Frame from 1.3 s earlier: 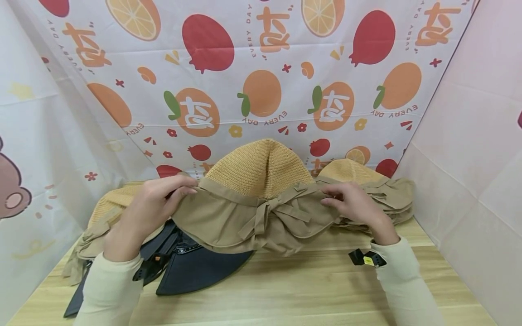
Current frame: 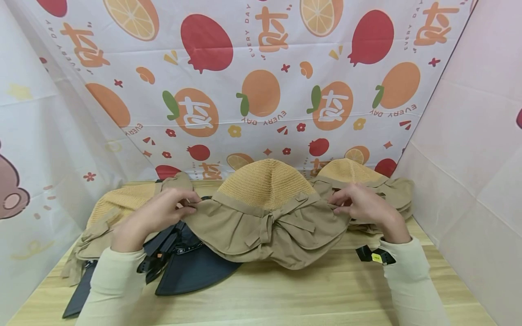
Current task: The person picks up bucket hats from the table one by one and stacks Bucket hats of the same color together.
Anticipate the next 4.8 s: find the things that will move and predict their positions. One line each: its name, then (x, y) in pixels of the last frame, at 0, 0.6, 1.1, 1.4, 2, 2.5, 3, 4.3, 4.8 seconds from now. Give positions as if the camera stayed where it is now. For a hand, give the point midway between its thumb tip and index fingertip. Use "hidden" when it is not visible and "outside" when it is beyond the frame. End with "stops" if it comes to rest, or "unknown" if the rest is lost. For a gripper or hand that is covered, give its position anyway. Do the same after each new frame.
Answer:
tan bucket hat with straw crown: (266, 215) (274, 216) (287, 213) (301, 209) (322, 198) (337, 189) (349, 182) (359, 180) (358, 181)
left hand: (184, 211) (190, 212) (206, 201) (218, 196) (240, 183) (260, 176) (274, 169) (289, 175) (294, 178)
right hand: (318, 212) (324, 209) (338, 202) (349, 197) (371, 184) (386, 176) (399, 168) (401, 166) (398, 173)

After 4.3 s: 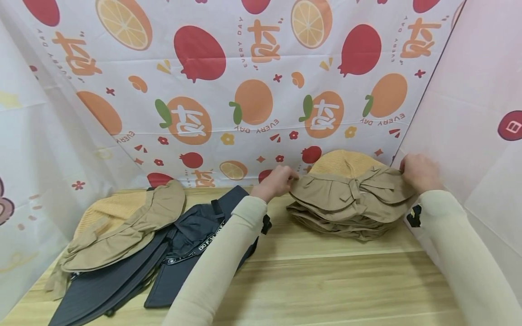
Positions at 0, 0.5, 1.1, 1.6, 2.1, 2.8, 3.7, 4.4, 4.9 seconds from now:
tan bucket hat with straw crown: (351, 187) (349, 188) (343, 189) (338, 190) (339, 193) (335, 197) (335, 195) (342, 192) (342, 192)
left hand: (282, 182) (287, 185) (296, 187) (315, 197) (319, 201) (315, 200) (313, 200) (252, 212) (205, 221)
right hand: (391, 173) (388, 179) (351, 165) (328, 173) (326, 177) (322, 180) (323, 178) (309, 187) (277, 216)

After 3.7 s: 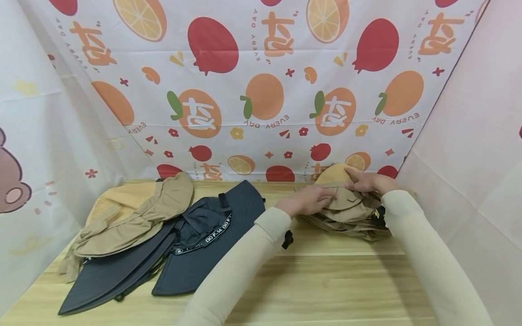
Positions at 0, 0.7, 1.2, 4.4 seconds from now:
tan bucket hat with straw crown: (133, 216) (133, 216) (133, 216) (132, 204)
left hand: (322, 198) (260, 207) (213, 215) (73, 202)
right hand: (332, 176) (318, 185) (285, 212) (272, 231)

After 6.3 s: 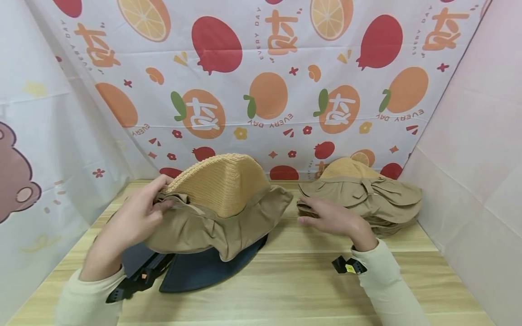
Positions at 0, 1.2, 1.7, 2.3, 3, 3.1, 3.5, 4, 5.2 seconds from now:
tan bucket hat with straw crown: (219, 206) (248, 226) (254, 228) (253, 229) (255, 229) (256, 228) (260, 227) (265, 223) (325, 192)
left hand: (161, 197) (191, 211) (195, 216) (195, 216) (197, 214) (197, 212) (199, 208) (202, 206) (258, 171)
right hand: (284, 208) (296, 226) (298, 221) (295, 222) (298, 222) (299, 220) (302, 216) (307, 212) (365, 182)

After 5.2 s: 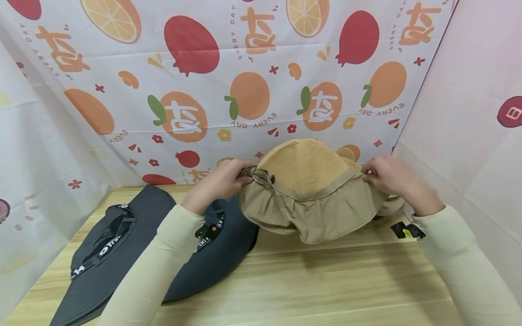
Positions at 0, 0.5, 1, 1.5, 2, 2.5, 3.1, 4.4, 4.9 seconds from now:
tan bucket hat with straw crown: (310, 191) (334, 181) (348, 172) (352, 173) (350, 178) (345, 177) (339, 177) stops
left hand: (242, 172) (266, 161) (284, 157) (290, 163) (291, 167) (305, 163) (317, 184) (309, 186) (299, 181)
right hand: (349, 179) (371, 166) (385, 153) (386, 154) (383, 165) (350, 158) (326, 164) unknown

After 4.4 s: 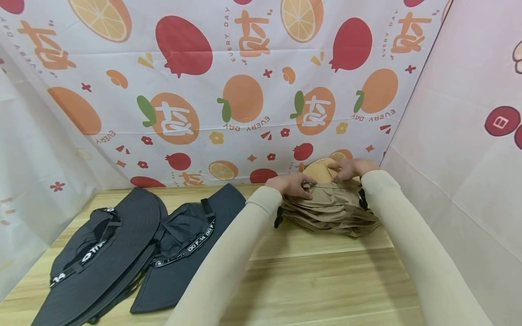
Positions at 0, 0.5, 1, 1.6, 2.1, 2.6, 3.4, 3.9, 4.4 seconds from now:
dark navy bucket hat with lettered band: (189, 243) (189, 243) (189, 243) (189, 243) (189, 243) (176, 258) (182, 257) (202, 258) (207, 256)
left hand: (302, 190) (292, 186) (260, 194) (193, 218) (155, 243) (144, 254) (155, 265) (161, 243) unknown

